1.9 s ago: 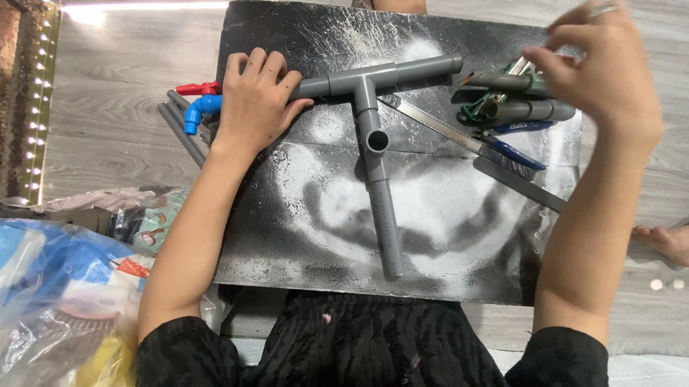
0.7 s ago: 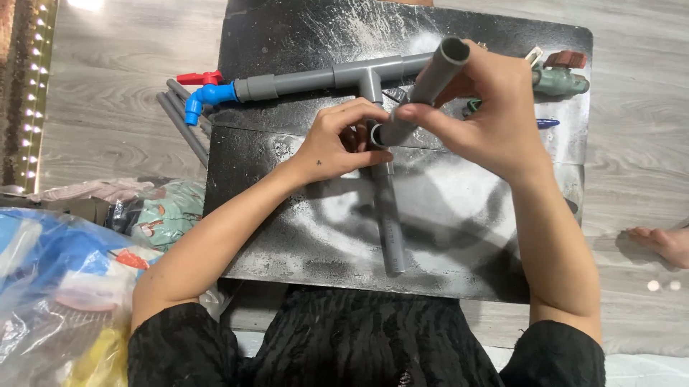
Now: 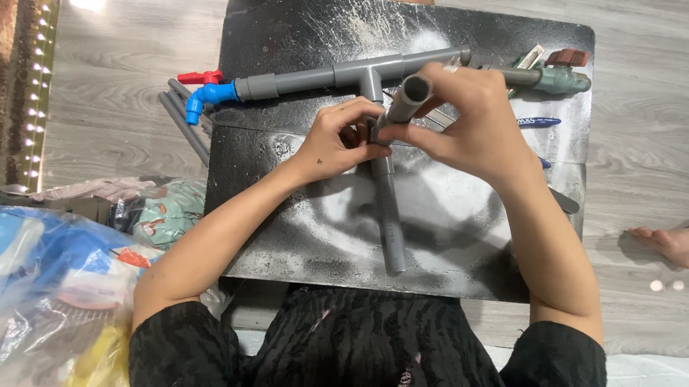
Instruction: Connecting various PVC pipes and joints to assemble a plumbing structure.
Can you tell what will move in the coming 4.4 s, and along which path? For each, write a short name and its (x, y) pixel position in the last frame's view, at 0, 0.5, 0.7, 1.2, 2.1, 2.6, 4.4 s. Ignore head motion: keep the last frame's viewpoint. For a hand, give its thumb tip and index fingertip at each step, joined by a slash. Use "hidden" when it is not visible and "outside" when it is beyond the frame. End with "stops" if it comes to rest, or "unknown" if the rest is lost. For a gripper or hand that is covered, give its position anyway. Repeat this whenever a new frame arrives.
short gray PVC pipe with coupling: (402, 108) (397, 111) (395, 110) (391, 116) (389, 118) stops
green ball valve with red handle and pipe stubs: (554, 78) (554, 78) (554, 78) (552, 81) (437, 46) hidden (431, 55)
right hand: (385, 137)/(408, 114) (390, 139)/(405, 115) (387, 143)/(405, 111) (548, 90)/(530, 54) outside unknown

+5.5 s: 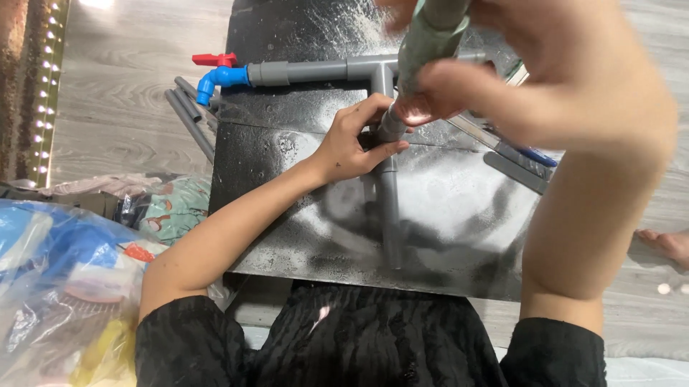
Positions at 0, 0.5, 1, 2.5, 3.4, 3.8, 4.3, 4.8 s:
gray T-shaped PVC pipe assembly with blue tap: (382, 80) (363, 71) (355, 70) (379, 75) (382, 74) (383, 73) (383, 72) (377, 67)
short gray PVC pipe with coupling: (392, 125) (395, 126) (391, 125) (392, 119) (404, 113) (406, 112) (394, 116) (395, 103)
green ball valve with red handle and pipe stubs: (428, 45) (447, 39) (440, 41) (429, 48) (437, 52) (443, 50) (429, 39) (443, 6)
left hand: (408, 147)/(405, 115) (408, 143)/(405, 110) (409, 142)/(404, 109) (400, 143)/(397, 98) (387, 147)/(380, 142) (387, 148)/(377, 143) (399, 143)/(397, 115) (409, 126)/(397, 104)
right hand: (429, 68)/(421, 12) (382, 43)/outside (429, 74)/(451, 7) (434, 98)/(496, 29) (371, 98)/(382, 119) (372, 93)/(382, 114) (389, 155)/(416, 127) (383, 184)/(406, 137)

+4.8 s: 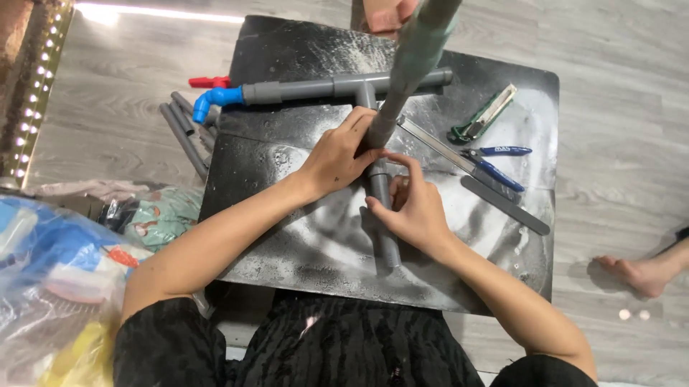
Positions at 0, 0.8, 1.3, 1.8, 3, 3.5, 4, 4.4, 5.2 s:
gray T-shaped PVC pipe assembly with blue tap: (365, 95) (451, 14) (518, 27) (556, 44) (599, 82) (585, 96) (540, 68) (578, 54) (532, 58)
short gray PVC pipe with coupling: (381, 127) outside (413, 47) (427, 59) (441, 76) (432, 86) (436, 64) (458, 38) (472, 78)
green ball valve with red handle and pipe stubs: (422, 45) (339, 26) (287, 14) (294, 7) (309, 8) (299, 12) (347, 5) hidden hidden
left hand: (394, 147)/(383, 128) (431, 31)/outside (428, 122)/(416, 111) outside (321, 15)/outside (343, 27)/(318, 6) (395, 42)/(357, 9) (419, 176)/(440, 137) (334, 95)/(374, 21)
right hand: (371, 200)/(391, 158) (409, 115)/(423, 57) (436, 115)/(464, 89) (434, 123)/(467, 93) (443, 128)/(450, 143) (438, 132)/(445, 145) (435, 122)/(440, 131) (439, 132)/(444, 138) (421, 136)/(432, 156)

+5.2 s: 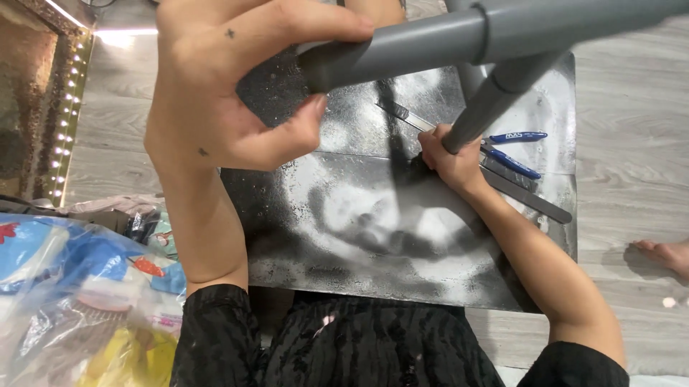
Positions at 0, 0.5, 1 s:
gray T-shaped PVC pipe assembly with blue tap: (533, 54) (585, 79) (582, 38)
short gray PVC pipe with coupling: (470, 77) (507, 80) (523, 31)
left hand: (324, 108)/(359, 32) (375, 67)/(368, 1) (443, 70)/(431, 20)

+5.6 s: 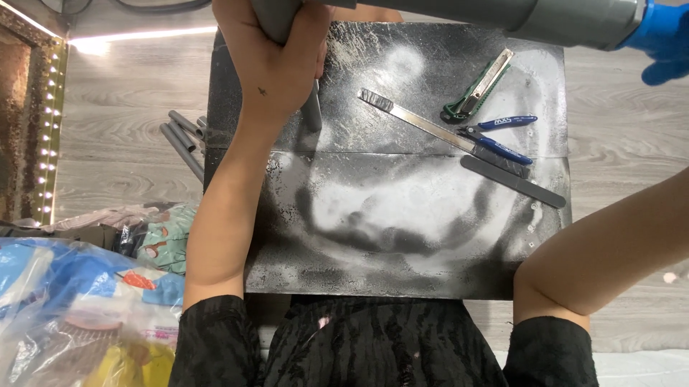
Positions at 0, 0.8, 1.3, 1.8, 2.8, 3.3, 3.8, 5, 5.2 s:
gray T-shaped PVC pipe assembly with blue tap: (285, 13) (288, 11) (288, 15) (290, 14) (303, 33) (279, 29) (297, 33) (341, 32) (333, 46)
short gray PVC pipe with coupling: hidden hidden hidden hidden hidden hidden (366, 0) (423, 7) (415, 4)
left hand: outside/(323, 0) outside/(335, 8) outside (335, 0)/outside outside/(332, 36) outside/(280, 5) (267, 3)/(296, 4) outside/(286, 13) outside/(314, 3)

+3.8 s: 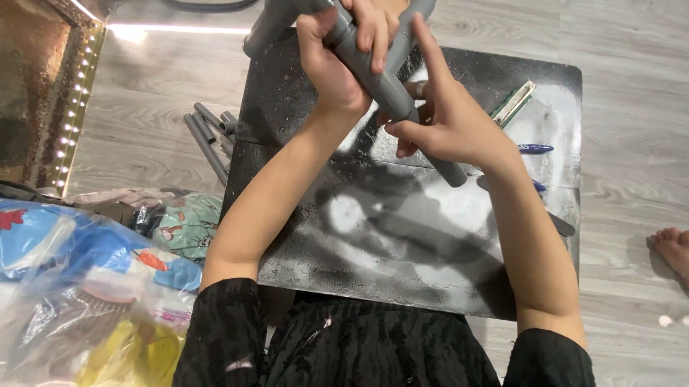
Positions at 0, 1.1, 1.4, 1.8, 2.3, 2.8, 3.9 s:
gray T-shaped PVC pipe assembly with blue tap: (347, 38) (386, 42) (374, 54) (371, 52) (373, 53) (360, 42) (334, 31)
short gray PVC pipe with coupling: (416, 15) (465, 27) (456, 24) (452, 25) (453, 24) hidden hidden
left hand: (326, 8)/(353, 11) outside/(342, 19) outside/(362, 14) outside/(366, 42) (373, 1)/(368, 37) outside/(349, 34) (296, 58)/(297, 71)
right hand: (400, 130)/(416, 16) (444, 97)/(433, 35) (438, 104)/(420, 44) (434, 103)/(421, 44) (443, 109)/(432, 30) (507, 111)/(525, 59) (494, 105)/(518, 58)

